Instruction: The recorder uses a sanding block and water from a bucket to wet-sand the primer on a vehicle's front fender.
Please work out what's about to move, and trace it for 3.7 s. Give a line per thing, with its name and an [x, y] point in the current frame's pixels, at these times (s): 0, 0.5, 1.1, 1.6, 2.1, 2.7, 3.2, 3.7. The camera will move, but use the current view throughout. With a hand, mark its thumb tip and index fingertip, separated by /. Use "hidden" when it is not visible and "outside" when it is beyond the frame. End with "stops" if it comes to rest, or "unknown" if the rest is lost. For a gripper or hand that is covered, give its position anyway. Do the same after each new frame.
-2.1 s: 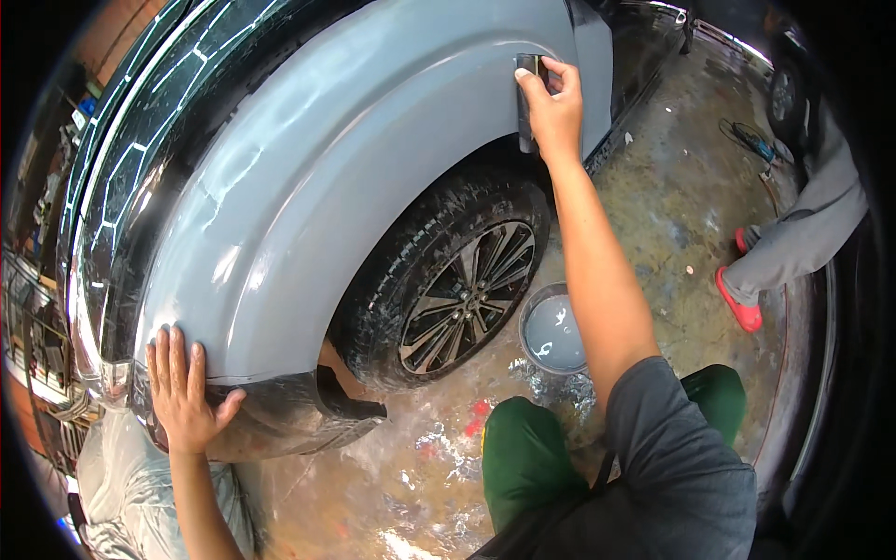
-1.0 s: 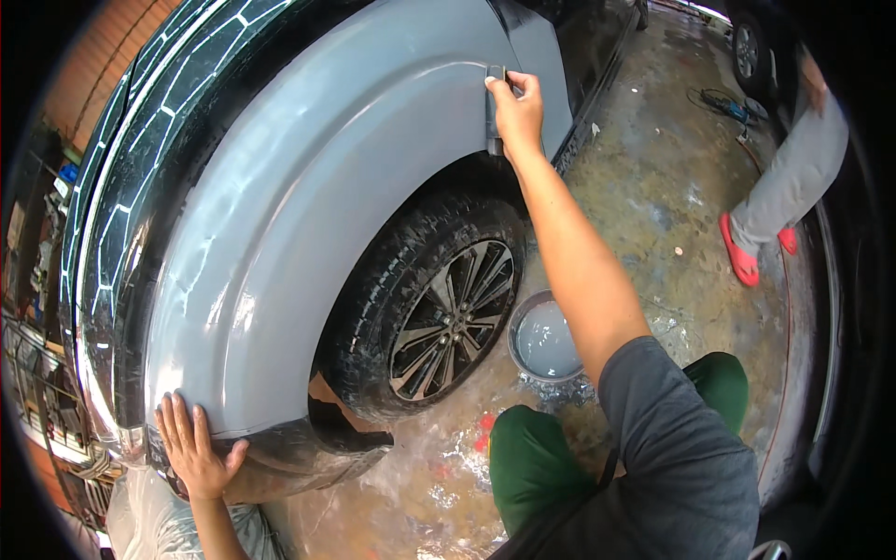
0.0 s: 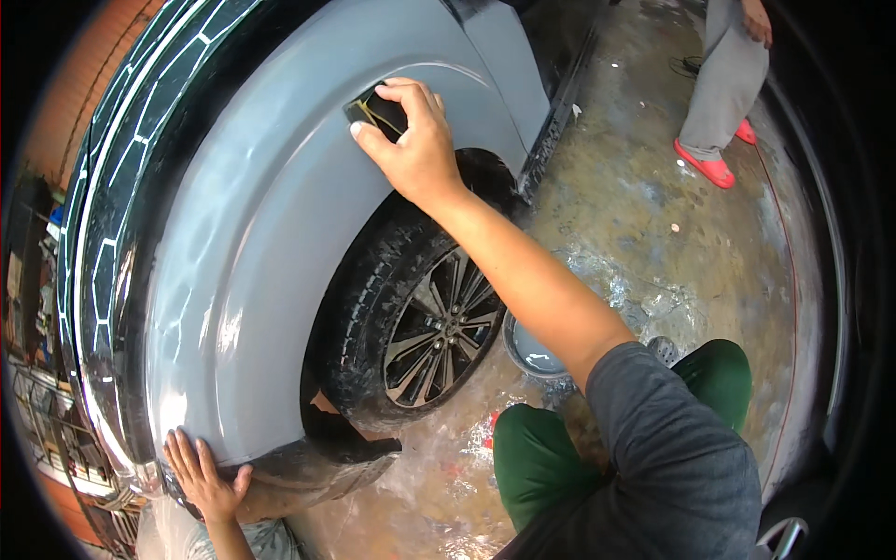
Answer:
dark sanding block with sandpaper: [375, 113] [387, 115] [300, 216] [384, 130] [335, 174] [262, 373] [265, 390] [534, 233]
right hand: [377, 110]/[402, 82] [384, 117]/[408, 88] [305, 229]/[304, 189] [365, 139]/[385, 109] [323, 186]/[333, 158] [268, 374]/[250, 355] [272, 387]/[249, 369] [508, 224]/[522, 195]

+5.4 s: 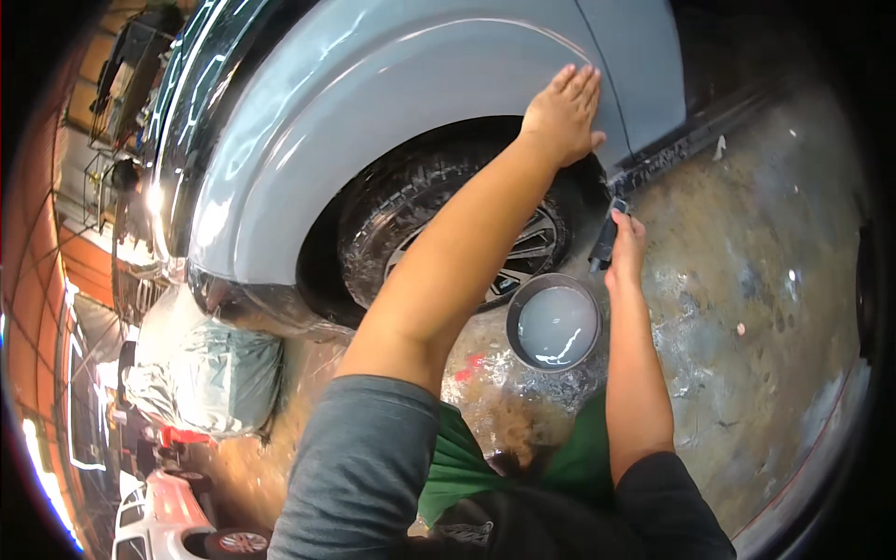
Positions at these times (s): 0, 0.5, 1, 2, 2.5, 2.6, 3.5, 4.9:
dark sanding block with sandpaper: [608, 235] [614, 240] [601, 241] [604, 256] [593, 259] [591, 260] [547, 301] hidden
left hand: [600, 124]/[593, 67] [491, 117]/[497, 59] unknown
right hand: [619, 209]/[613, 212] [622, 207]/[623, 217] [601, 212]/[613, 211] [596, 227]/[613, 220] [583, 234]/[600, 224] [582, 234]/[599, 225] [537, 306]/[546, 287] [551, 334]/[554, 318]

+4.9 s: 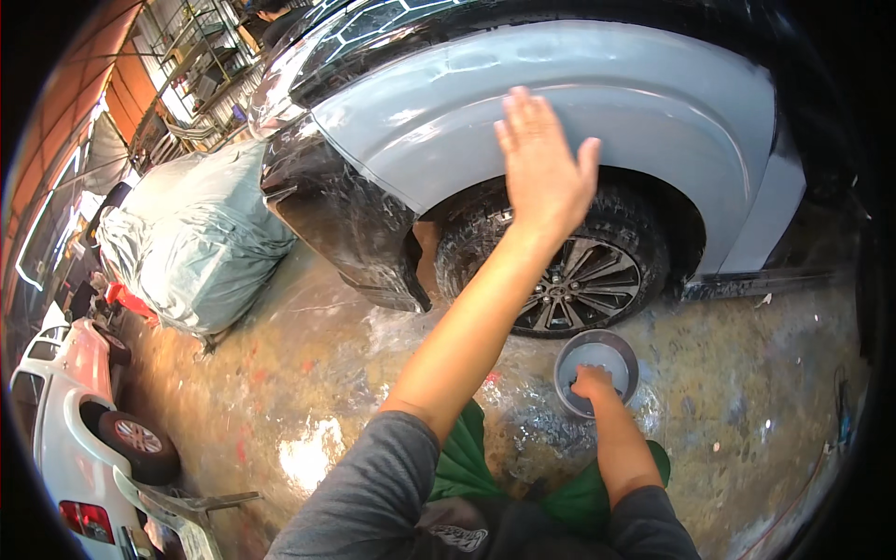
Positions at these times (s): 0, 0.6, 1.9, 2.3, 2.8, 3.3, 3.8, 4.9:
dark sanding block with sandpaper: hidden [578, 382] hidden hidden [574, 383] hidden hidden [633, 342]
left hand: [596, 140]/[535, 95] [401, 102]/[368, 69] [633, 88]/[607, 30] [746, 127]/[739, 68] [746, 193]/[760, 151] [558, 400]/[550, 396] [630, 323]/[622, 323] [702, 267]/[729, 241]
right hand: [577, 383]/[583, 370] [579, 382]/[585, 373] [579, 368]/[584, 362] [579, 362]/[576, 364] [580, 361]/[576, 360] [588, 361]/[587, 362] [586, 351]/[583, 352] [633, 342]/[634, 346]

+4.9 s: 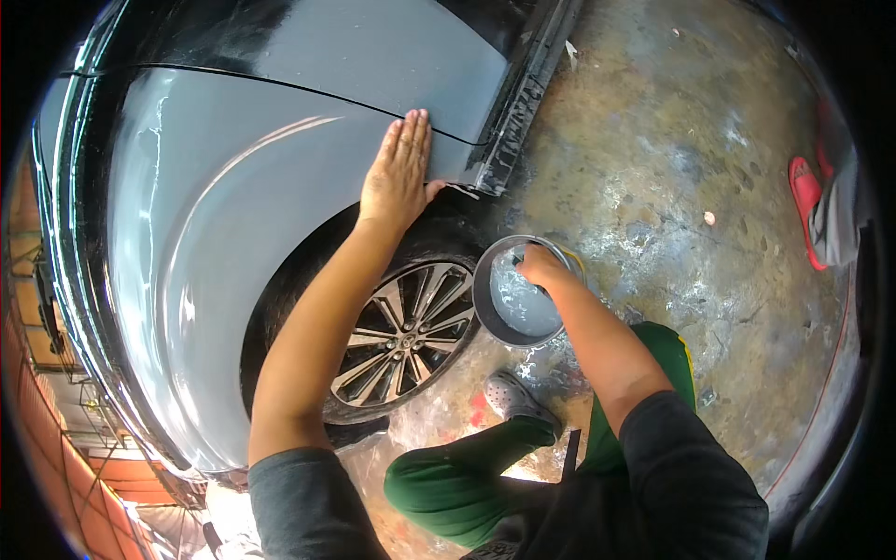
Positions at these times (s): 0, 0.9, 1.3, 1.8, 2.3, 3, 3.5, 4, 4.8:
dark sanding block with sandpaper: [521, 262] [512, 262] [512, 267] [515, 266] [518, 265] [521, 267] [523, 272] [516, 258] [435, 215]
gray bucket with yellow handle: [522, 291] [522, 291] [522, 291] [522, 291] [522, 291] [522, 291] [523, 290] [530, 287] [539, 279]
left hand: [445, 176]/[428, 118] [419, 210]/[421, 154] [462, 203]/[468, 157] [442, 216]/[450, 170] [386, 244]/[378, 187] [442, 227]/[435, 175] [500, 303]/[494, 301] [542, 318]/[532, 316] [546, 314]/[539, 304]

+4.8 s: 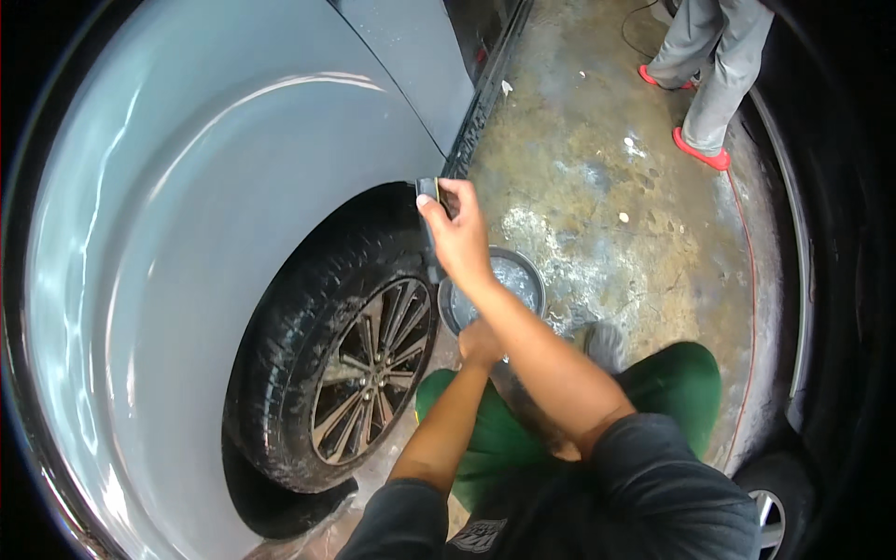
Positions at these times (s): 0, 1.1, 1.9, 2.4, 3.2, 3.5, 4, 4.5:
dark sanding block with sandpaper: [430, 220] [357, 218] [398, 201] [380, 207] [389, 216] [419, 216] [327, 219] [355, 199]
right hand: [415, 203]/[434, 188] [343, 224]/[383, 191] [377, 202]/[407, 184] [375, 205]/[404, 188] [393, 202]/[415, 191] [421, 189]/[436, 183] [317, 230]/[356, 183] [347, 205]/[383, 175]

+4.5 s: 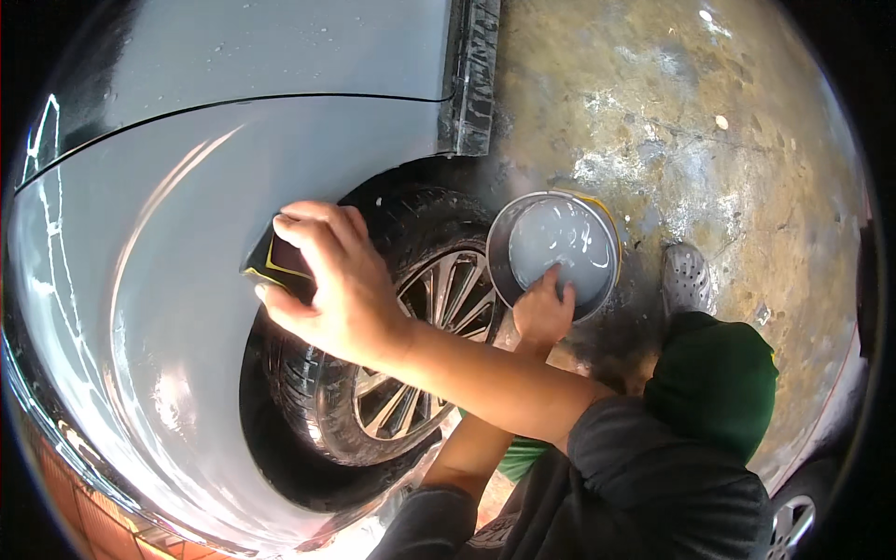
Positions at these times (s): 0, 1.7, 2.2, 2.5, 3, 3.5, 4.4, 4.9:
dark sanding block with sandpaper: [280, 263] [233, 356] [255, 302] [418, 189] [340, 228] [293, 288] [333, 233] [411, 192]
right hand: [279, 267]/[299, 215] [252, 340]/[248, 297] [266, 300]/[267, 248] [398, 165]/[425, 143] [324, 237]/[351, 195] [285, 303]/[290, 260] [305, 263]/[322, 213] [388, 172]/[414, 150]

